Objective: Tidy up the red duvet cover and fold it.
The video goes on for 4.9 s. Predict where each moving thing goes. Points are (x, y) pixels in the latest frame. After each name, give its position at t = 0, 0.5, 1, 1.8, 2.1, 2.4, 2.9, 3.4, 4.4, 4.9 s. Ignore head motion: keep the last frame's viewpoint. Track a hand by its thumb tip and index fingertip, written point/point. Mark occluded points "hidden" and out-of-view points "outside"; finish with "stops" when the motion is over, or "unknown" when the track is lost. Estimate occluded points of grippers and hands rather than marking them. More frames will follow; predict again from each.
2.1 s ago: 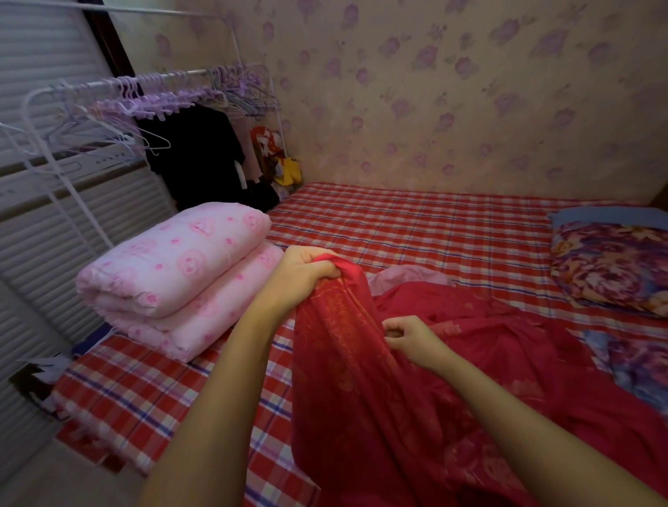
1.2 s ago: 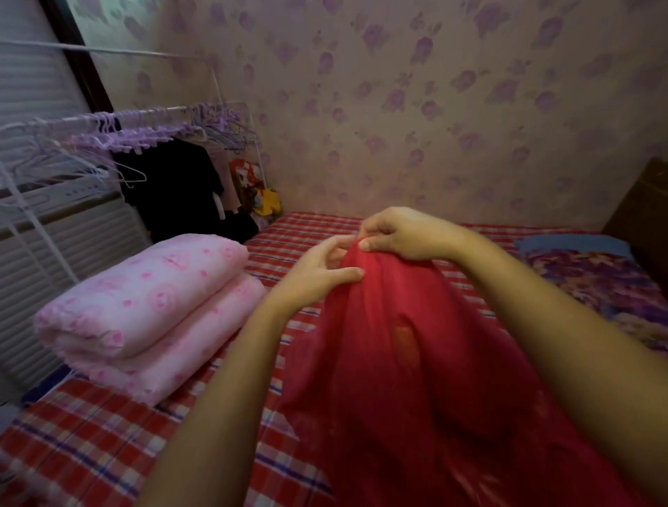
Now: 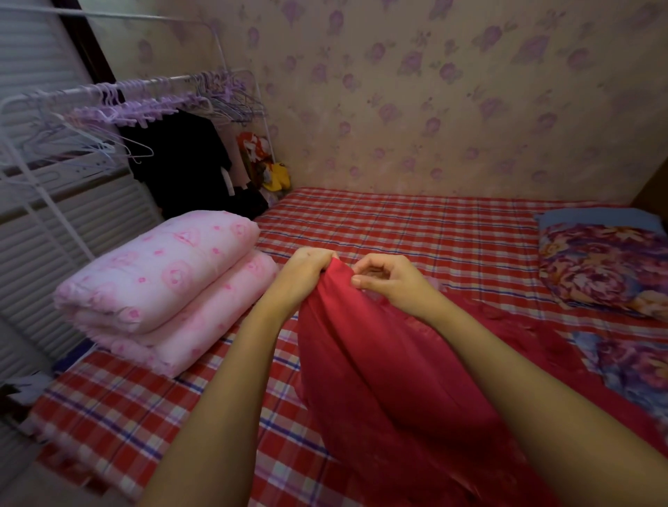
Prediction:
red duvet cover with gold patterns and pink underside: (428, 397) (411, 373) (426, 390) (404, 381) (406, 384) (426, 422) (442, 435) (458, 407) (445, 432) (462, 405)
left hand: (330, 263)/(327, 270) (313, 245)/(317, 250) (352, 275)/(344, 282) (313, 249)/(322, 239) (296, 263)/(301, 253) (364, 339)/(375, 325) (333, 347)/(355, 344) (340, 339)/(358, 332) (352, 359)/(364, 350) (316, 384)/(325, 383)
right hand: (350, 284)/(350, 277) (372, 238)/(370, 237) (356, 270)/(359, 267) (383, 299)/(396, 294) (403, 300)/(401, 302) (362, 328)/(358, 322) (385, 394)/(377, 391) (365, 394)/(360, 392) (365, 327)/(364, 331) (405, 410)/(403, 401)

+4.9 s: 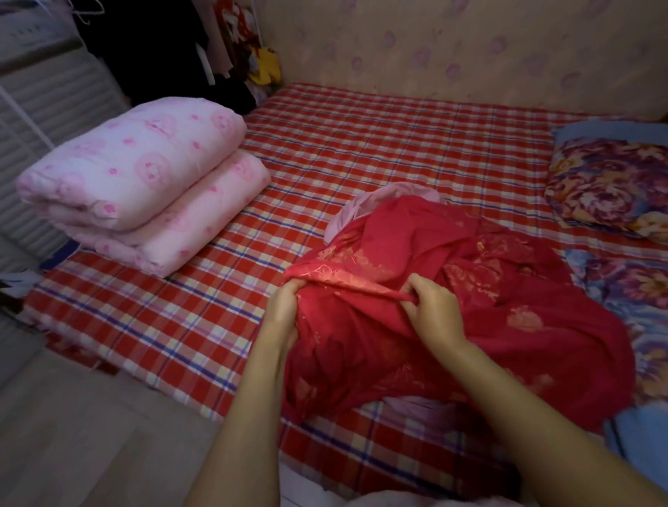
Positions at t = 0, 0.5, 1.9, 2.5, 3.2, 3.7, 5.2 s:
red duvet cover with gold patterns and pink underside: (459, 303) (451, 311) (435, 319) (446, 313) (470, 315) (471, 309) (488, 321)
left hand: (309, 281)/(319, 280) (307, 284)/(335, 285) (409, 218)/(408, 223) (404, 194)/(428, 203) (398, 199)/(415, 193) (430, 217)/(431, 186) (427, 206)/(445, 210)
right hand: (399, 307)/(399, 299) (374, 299)/(373, 288) (391, 197)/(389, 192) (446, 195)/(439, 200) (449, 236)/(460, 235) (473, 165)/(465, 173) (451, 253)/(450, 264)

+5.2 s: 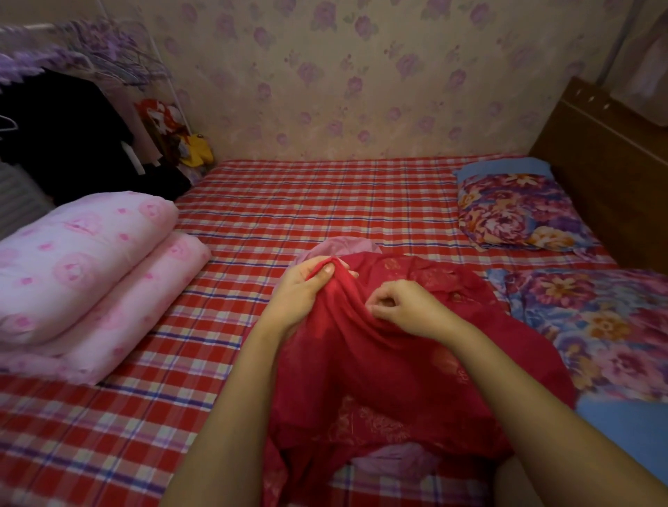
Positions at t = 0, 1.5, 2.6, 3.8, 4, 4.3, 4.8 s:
red duvet cover with gold patterns and pink underside: (407, 361) (417, 337) (412, 352) (432, 360) (437, 351) (430, 349) (442, 353)
left hand: (334, 268)/(349, 269) (359, 208)/(366, 213) (330, 253)/(326, 259) (394, 253)/(394, 248) (359, 213)/(359, 220) (329, 205)/(343, 205) (415, 235)/(431, 234)
right hand: (366, 304)/(366, 314) (347, 161)/(349, 153) (420, 197)/(416, 195) (415, 198)/(412, 208) (385, 195)/(393, 199) (401, 281)/(401, 274) (432, 220)/(442, 212)

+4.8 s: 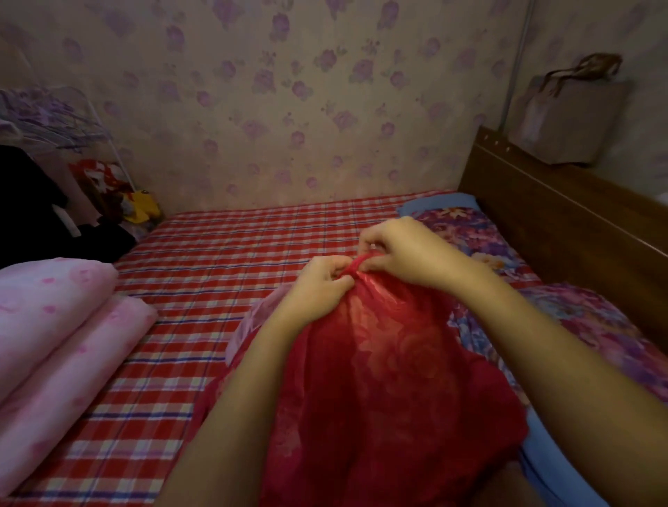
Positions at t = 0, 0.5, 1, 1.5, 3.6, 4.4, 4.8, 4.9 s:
red duvet cover with gold patterns and pink underside: (381, 397) (384, 395) (393, 379) (338, 397) hidden (409, 325) (418, 388) (448, 409)
left hand: (347, 283)/(360, 282) (322, 275)/(341, 269) (351, 343)/(352, 342) (299, 469)/outside unknown
right hand: (357, 269)/(365, 262) (419, 293)/(420, 298) (581, 187)/(578, 181) (531, 395)/(511, 411) unknown

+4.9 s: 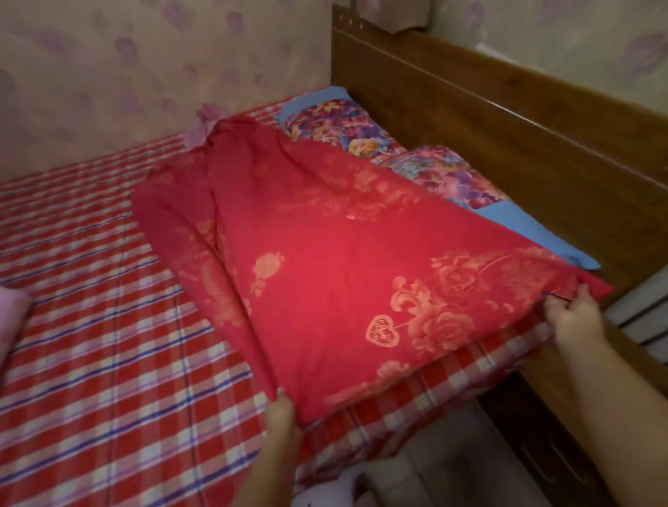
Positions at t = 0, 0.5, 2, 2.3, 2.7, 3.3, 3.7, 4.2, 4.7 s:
red duvet cover with gold patterns and pink underside: (329, 256) (333, 282) (303, 279) (267, 282) (246, 311) (230, 315) (153, 367) (95, 420) (103, 406)
left hand: (282, 388)/(286, 395) (311, 420)/(326, 436) (183, 334)/(202, 327) (113, 320)/(119, 312) (80, 437)/(93, 435) (120, 404)/(126, 402) outside/(25, 497) outside outside
right hand: (557, 288)/(557, 288) (364, 428)/(359, 419) unknown

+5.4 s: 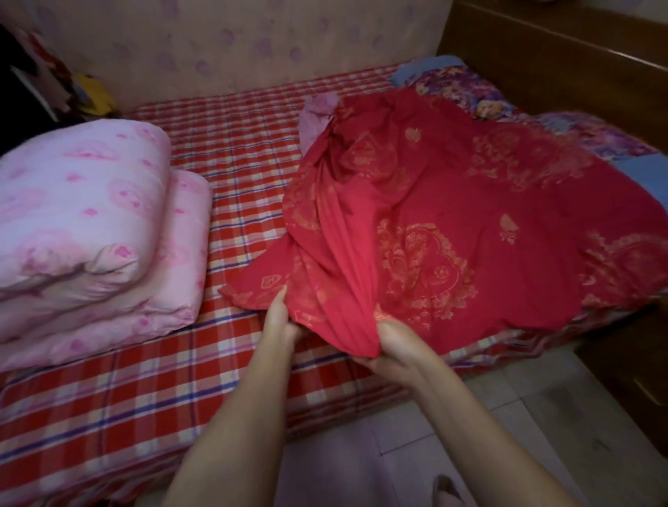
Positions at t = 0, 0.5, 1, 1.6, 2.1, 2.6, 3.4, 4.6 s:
red duvet cover with gold patterns and pink underside: (449, 225) (413, 251) (367, 277) (357, 279) (297, 306) (325, 287) (278, 335) (270, 299)
left hand: (290, 287)/(308, 284) (109, 350)/(134, 329) (136, 465)/(157, 451) (124, 446)/(153, 421) outside outside outside (88, 486)/(119, 464)
right hand: (340, 322)/(333, 316) (388, 393)/(397, 376) (190, 449)/(173, 437) (256, 438)/(250, 441) (142, 429)/(158, 400) (237, 406)/(235, 393) (216, 419)/(222, 427) (128, 430)/(131, 436)

